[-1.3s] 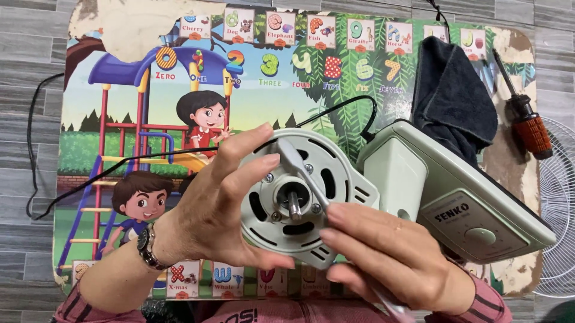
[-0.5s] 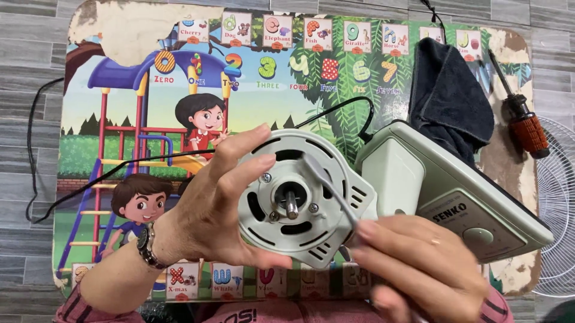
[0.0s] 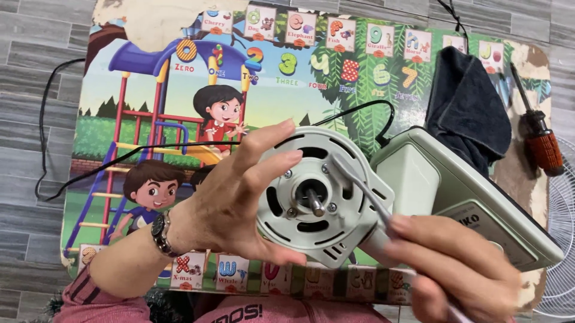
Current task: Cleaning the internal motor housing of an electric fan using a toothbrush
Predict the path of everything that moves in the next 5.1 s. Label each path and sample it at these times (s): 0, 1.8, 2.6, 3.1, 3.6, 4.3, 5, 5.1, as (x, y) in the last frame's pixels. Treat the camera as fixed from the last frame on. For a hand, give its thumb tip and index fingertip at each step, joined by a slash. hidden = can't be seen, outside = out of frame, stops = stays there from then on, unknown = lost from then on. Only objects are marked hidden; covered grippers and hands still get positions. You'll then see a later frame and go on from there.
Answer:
pink and grey toothbrush: (400, 240) (406, 294) (366, 222) (404, 209) (407, 203) (441, 235) (353, 178) (353, 183)
left hand: (310, 257)/(296, 157) (307, 259)/(295, 156) (312, 260)/(291, 151) (312, 259)/(289, 153) (310, 256)/(288, 152) (309, 258)/(287, 154) (297, 155)/(329, 139) (321, 166)/(351, 148)
right hand: (408, 277)/(391, 247) (428, 280)/(442, 282) (390, 254)/(385, 236) (411, 243)/(404, 225) (414, 232)/(409, 220) (463, 266)/(448, 251) (356, 237)/(345, 214) (356, 234)/(346, 213)

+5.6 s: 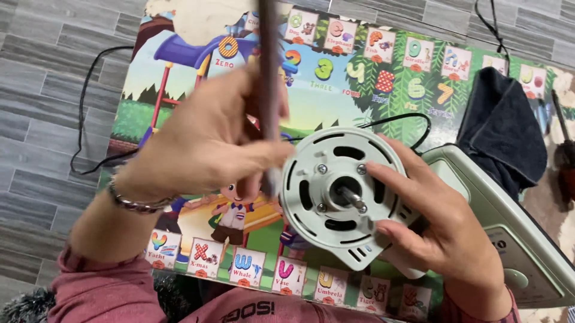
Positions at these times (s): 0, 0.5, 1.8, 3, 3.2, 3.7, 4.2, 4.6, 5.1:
pink and grey toothbrush: (270, 90) (279, 109) (269, 82) (285, 73) (282, 62) (256, 97) (270, 113) (235, 110) (261, 158)
left hand: (282, 152)/(281, 109) (308, 140)/(301, 129) (285, 75)/(283, 96) (295, 48)/(295, 72) (297, 42)/(293, 66) (277, 88)/(266, 102) (284, 108)/(277, 125) (260, 107)/(258, 123) (280, 149)/(276, 160)
right hand: (376, 229)/(367, 173) (374, 229)/(365, 177) (378, 229)/(367, 178) (377, 230)/(366, 178) (376, 228)/(383, 153) stops

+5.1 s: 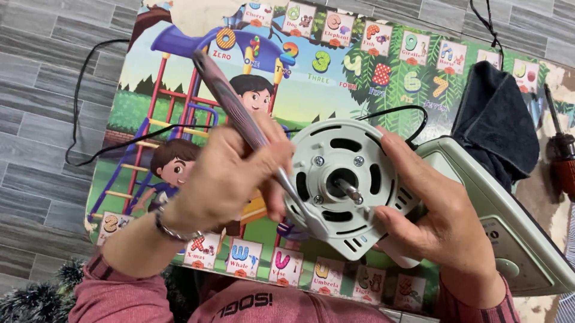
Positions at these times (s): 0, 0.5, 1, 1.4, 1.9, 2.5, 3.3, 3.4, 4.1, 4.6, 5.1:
pink and grey toothbrush: (261, 148) (239, 104) (231, 67) (240, 72) (267, 70) (315, 84) (304, 60) (327, 89) (231, 109) (228, 116) (227, 166)
pale green electric fan body with motor housing: (356, 183) (354, 185) (353, 185) (351, 187) (349, 191) (348, 191) (347, 189) (345, 190) (349, 190) (351, 180) (349, 180)
left hand: (279, 139)/(276, 150) (250, 89)/(251, 104) (242, 51)/(242, 69) (257, 58)/(254, 79) (286, 55)/(282, 78) (339, 77)/(333, 98) (325, 55)/(323, 64) (345, 87)/(338, 95) (252, 99)/(245, 110) (246, 114)/(240, 123) (256, 165)/(253, 141)

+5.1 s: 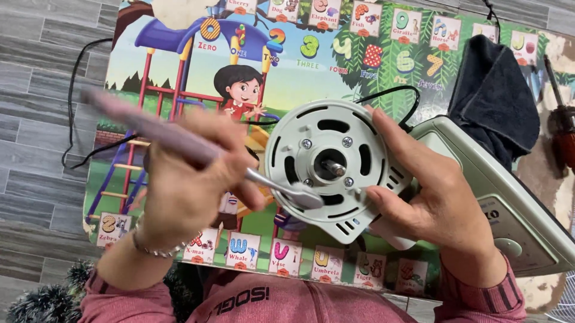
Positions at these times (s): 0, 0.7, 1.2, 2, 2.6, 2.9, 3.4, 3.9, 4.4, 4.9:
pink and grey toothbrush: (211, 157) (248, 269) (283, 258) (323, 258) (344, 249) (345, 247) (332, 254) (329, 231) (332, 272) (248, 127)
left hand: (242, 154)/(236, 130) (277, 272)/(261, 265) (308, 246)/(279, 268) (350, 248)/(319, 262) (370, 242)/(345, 256) (369, 236)/(342, 256) (352, 231)/(328, 256) (362, 217)/(335, 236) (350, 269)/(333, 273) (276, 143)/(277, 124)
right hand: (370, 196)/(374, 117) (367, 194)/(373, 117) (368, 189)/(372, 116) (407, 164)/(371, 117) (464, 197)/(380, 109) (488, 219)/(406, 93) (457, 215)/(408, 94) (459, 217)/(412, 92) (449, 213)/(409, 94) (434, 213)/(400, 100)

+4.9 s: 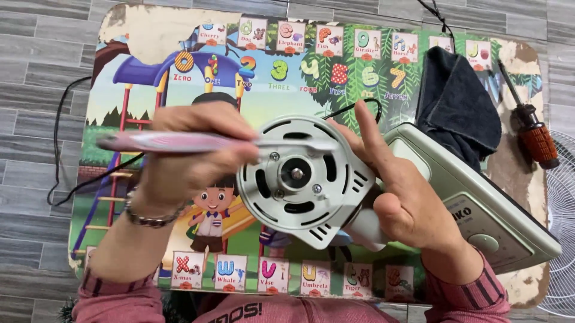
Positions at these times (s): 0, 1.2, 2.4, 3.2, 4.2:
pink and grey toothbrush: (220, 143) (221, 117) (199, 166) (207, 208) (215, 238)
left hand: (248, 156)/(246, 138) (241, 131)/(231, 120) (223, 172)/(219, 165) (226, 201)/(216, 209) (236, 233)/(226, 237)
right hand: (386, 205)/(357, 108) (362, 201)/(349, 112) (351, 194)/(342, 115) (334, 192)/(337, 122) (336, 193)/(333, 124)

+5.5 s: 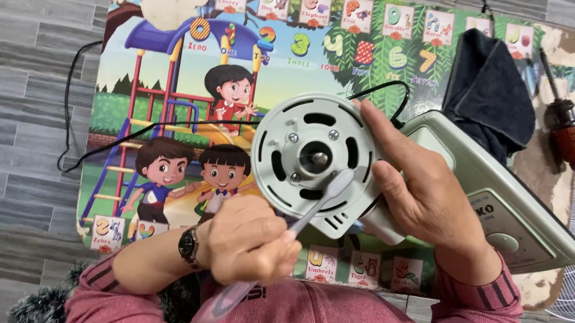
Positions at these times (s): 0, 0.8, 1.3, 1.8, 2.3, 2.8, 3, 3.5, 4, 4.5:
pink and grey toothbrush: (279, 244) (283, 254) (418, 243) (513, 189) (518, 99) (468, 88) (474, 82) (472, 84) (462, 91) (463, 106)
left hand: (292, 242)/(284, 244) (303, 260)/(289, 264) (358, 248)/(360, 231) (323, 241)/(318, 119) (324, 233)/(325, 131) (324, 234)/(325, 131) (324, 233)/(327, 132) (322, 235)/(327, 136) stops
right hand: (372, 168)/(365, 110) (372, 185)/(383, 129) (369, 211)/(373, 197) (451, 190)/(460, 142) (549, 98)/(484, 100) (468, 87)/(464, 49) (469, 82)/(467, 61) (474, 81)/(475, 70) (457, 96)/(461, 82) (466, 105)/(471, 92)

